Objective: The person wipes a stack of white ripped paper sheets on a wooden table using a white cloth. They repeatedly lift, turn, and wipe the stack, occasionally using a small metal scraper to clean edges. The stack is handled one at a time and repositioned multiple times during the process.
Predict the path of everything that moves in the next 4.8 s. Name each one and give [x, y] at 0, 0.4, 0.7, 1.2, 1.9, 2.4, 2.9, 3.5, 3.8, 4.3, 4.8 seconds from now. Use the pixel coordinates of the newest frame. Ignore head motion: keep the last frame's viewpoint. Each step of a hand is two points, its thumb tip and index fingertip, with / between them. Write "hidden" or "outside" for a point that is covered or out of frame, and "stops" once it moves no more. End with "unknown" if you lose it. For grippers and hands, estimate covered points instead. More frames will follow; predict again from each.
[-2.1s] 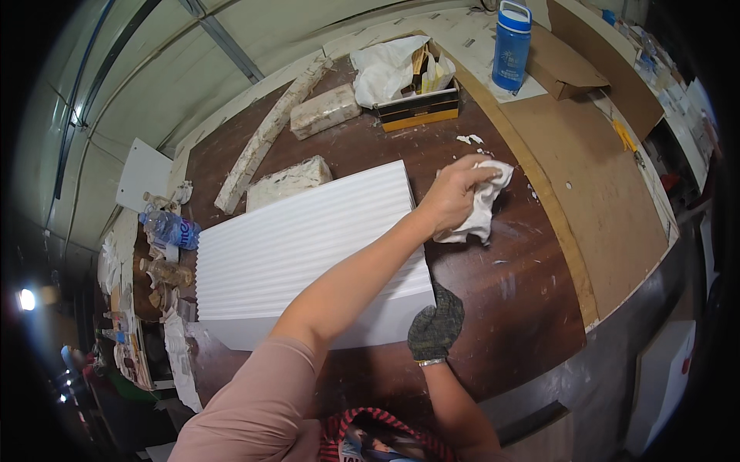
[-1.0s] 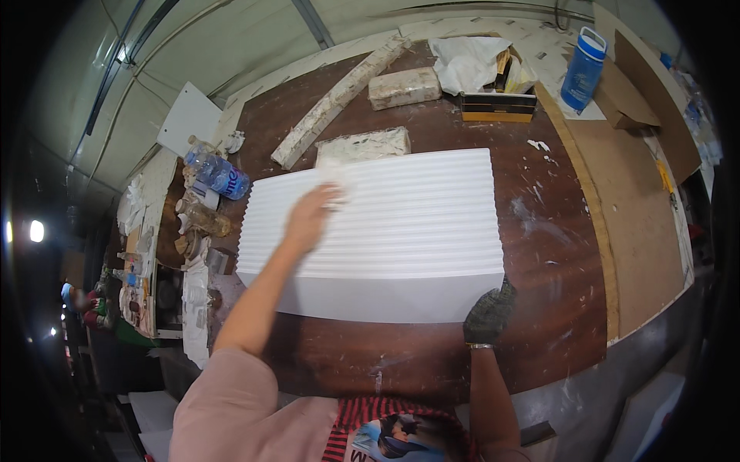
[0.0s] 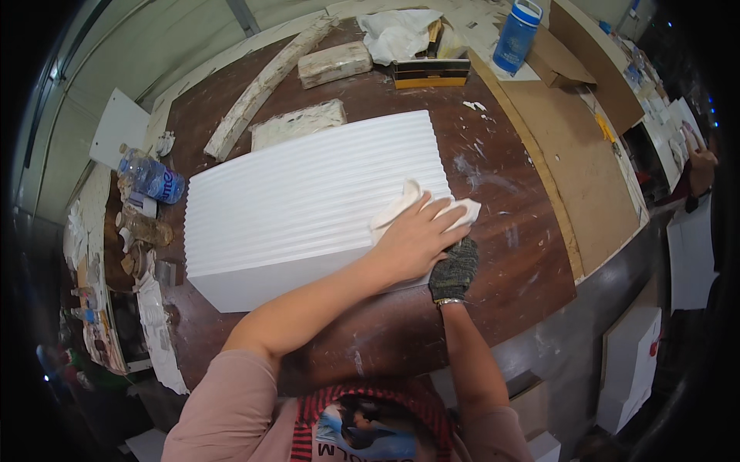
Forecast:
white cloth: [419, 210] [187, 268] [213, 301] [211, 347] [201, 345] stops
stack of white sheets: [318, 206] [322, 208] [324, 211] [344, 202] [320, 214] [313, 213] [302, 211] [275, 218] [282, 217] [315, 209] [316, 208]
left hand: [447, 253]/[465, 227] [191, 278]/[191, 261] [198, 286]/[196, 283] [221, 327]/[210, 315] [208, 262]/[203, 243] [196, 219]/[209, 206] [210, 241]/[201, 225] [268, 275]/[217, 255] [252, 274]/[216, 253] [223, 237]/[203, 227] [196, 227]/[188, 217]
right hand: [442, 245]/[447, 230] [451, 246]/[458, 231] [455, 249]/[468, 234] [481, 235]/[484, 218] [509, 181]/[514, 171] [476, 145]/[485, 121] [470, 145]/[474, 120] [396, 281]/[379, 214] [422, 233]/[428, 175] [486, 148]/[489, 133] [483, 130]/[485, 114]

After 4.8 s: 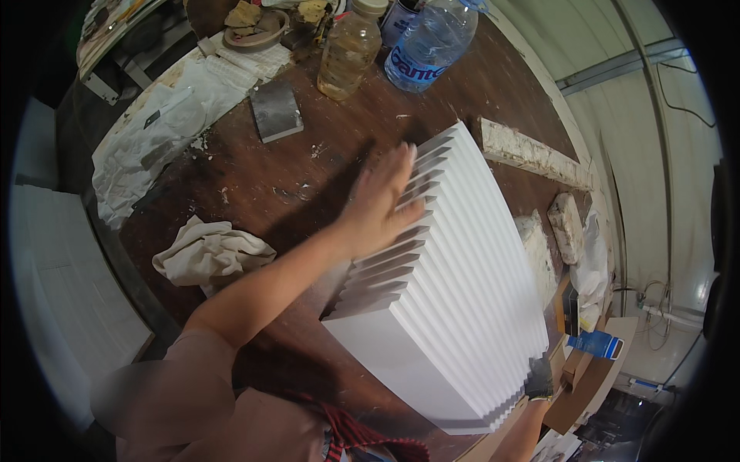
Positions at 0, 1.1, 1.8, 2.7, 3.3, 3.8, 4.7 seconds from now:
small metal scraper: hidden hidden hidden hidden [153, 159] [153, 159] [164, 148]
left hand: [427, 204]/[408, 145] [390, 318]/[387, 243] [416, 344]/[414, 273] [362, 249]/[362, 213] [341, 326]/[346, 319] [301, 370]/[304, 365] [154, 156]/[154, 140]
right hand: [533, 362]/[541, 351] [530, 379]/[543, 363] [491, 400]/[505, 385] [494, 403]/[501, 385] [491, 393]/[503, 378] [487, 382]/[503, 370] [482, 368]/[498, 356]

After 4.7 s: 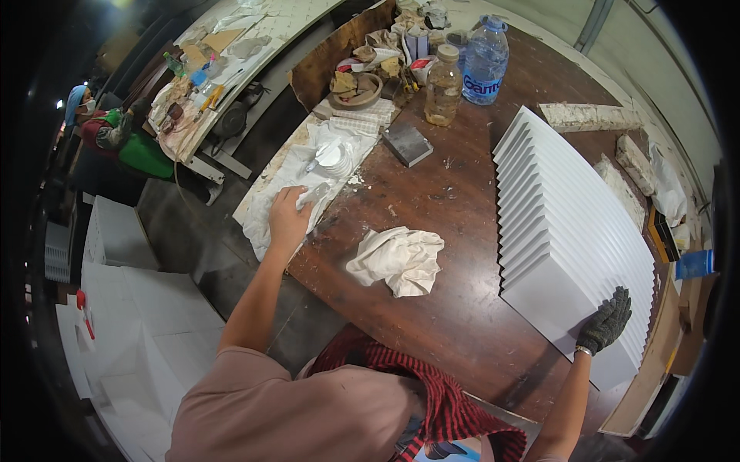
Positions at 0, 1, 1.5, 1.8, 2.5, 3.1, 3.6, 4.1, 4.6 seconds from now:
stack of white sheets: [567, 243] [567, 247] [570, 251] [573, 257] [574, 251] [570, 256] [572, 254] [573, 244] [572, 242]
small metal scraper: [312, 195] [507, 252] [464, 270] [448, 284] [451, 265] [450, 269] [452, 276] [533, 245] [510, 265]
left hand: [307, 201]/[303, 190] [505, 260]/[503, 246] [462, 279]/[463, 265] [444, 294]/[444, 278] [450, 275]/[444, 270] [450, 279]/[445, 274] [451, 285]/[446, 276] [535, 263]/[518, 257] [521, 268]/[504, 260]
right hand: [611, 303]/[620, 289] [610, 304]/[616, 289] [608, 299]/[615, 287] [606, 291]/[617, 280] [612, 277]/[621, 265] [611, 280]/[621, 267] [610, 290]/[620, 278] [610, 301]/[618, 287] [609, 304]/[616, 290]

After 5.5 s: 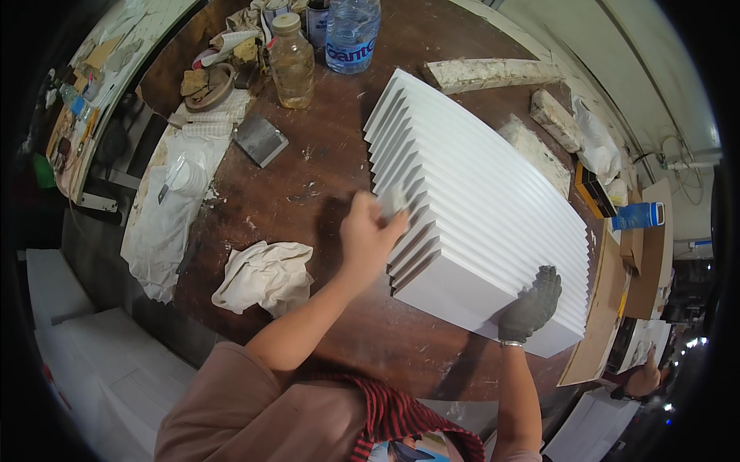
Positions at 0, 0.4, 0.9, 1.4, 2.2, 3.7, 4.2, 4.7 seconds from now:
small metal scraper: [393, 202] [378, 204] [384, 152] [392, 106] [385, 72] [377, 177] [403, 140] [395, 136]
left hand: [406, 215]/[383, 214] [392, 214]/[370, 214] [392, 165]/[377, 167] [403, 121]/[382, 125] [389, 85]/[373, 83] [383, 184]/[362, 180] [420, 158]/[392, 153] [411, 150]/[393, 148]

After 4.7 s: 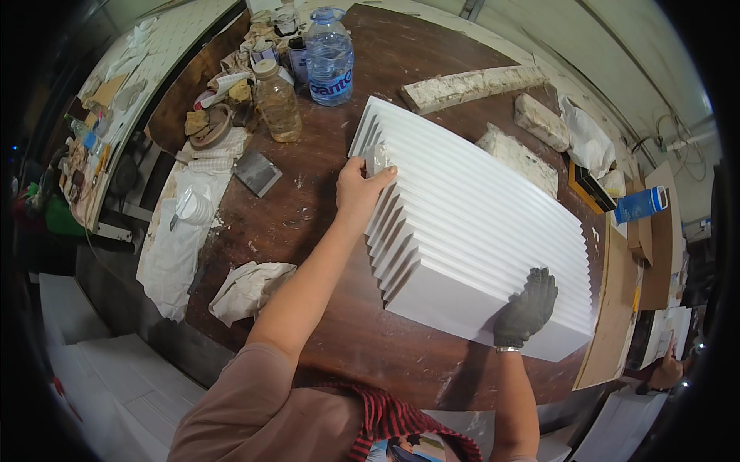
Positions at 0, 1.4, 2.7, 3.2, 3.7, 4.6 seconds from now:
white cloth: [249, 290] [249, 290] [249, 290] [249, 290] [269, 300] [395, 263]
small metal scraper: [377, 159] [386, 191] [390, 216] [273, 226] hidden hidden
left hand: [392, 171]/[377, 171] [396, 206]/[375, 197] [403, 230]/[379, 226] [285, 239]/[266, 237] [269, 297]/[257, 263] [392, 278]/[406, 269]

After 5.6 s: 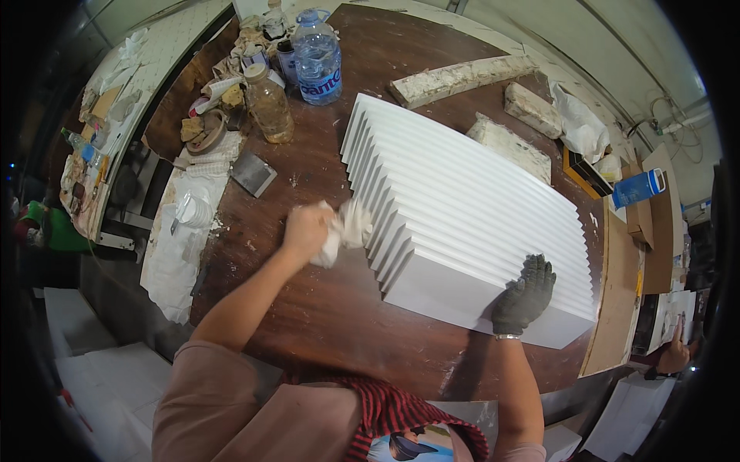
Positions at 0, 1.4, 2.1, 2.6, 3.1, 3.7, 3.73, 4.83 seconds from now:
white cloth: [342, 230] [331, 188] [342, 223] [518, 192] [561, 210] [572, 224] [575, 225] [532, 347]
stack of white sheets: [465, 219] [470, 222] [481, 235] [535, 262] [539, 264] [540, 271] [543, 273] [558, 287]
left hand: [327, 221]/[335, 215] [345, 156]/[347, 144] [375, 187]/[358, 198] [537, 215]/[540, 216] [570, 253]/[567, 244] [582, 237]/[575, 232] [579, 236]/[573, 231] [526, 321]/[521, 323]
right hand: [522, 278]/[530, 256] [521, 279]/[531, 258] [510, 275]/[525, 253] [498, 269]/[518, 248] [466, 266]/[483, 238] [474, 270]/[495, 245] [478, 270]/[498, 247] [587, 321]/[604, 321]

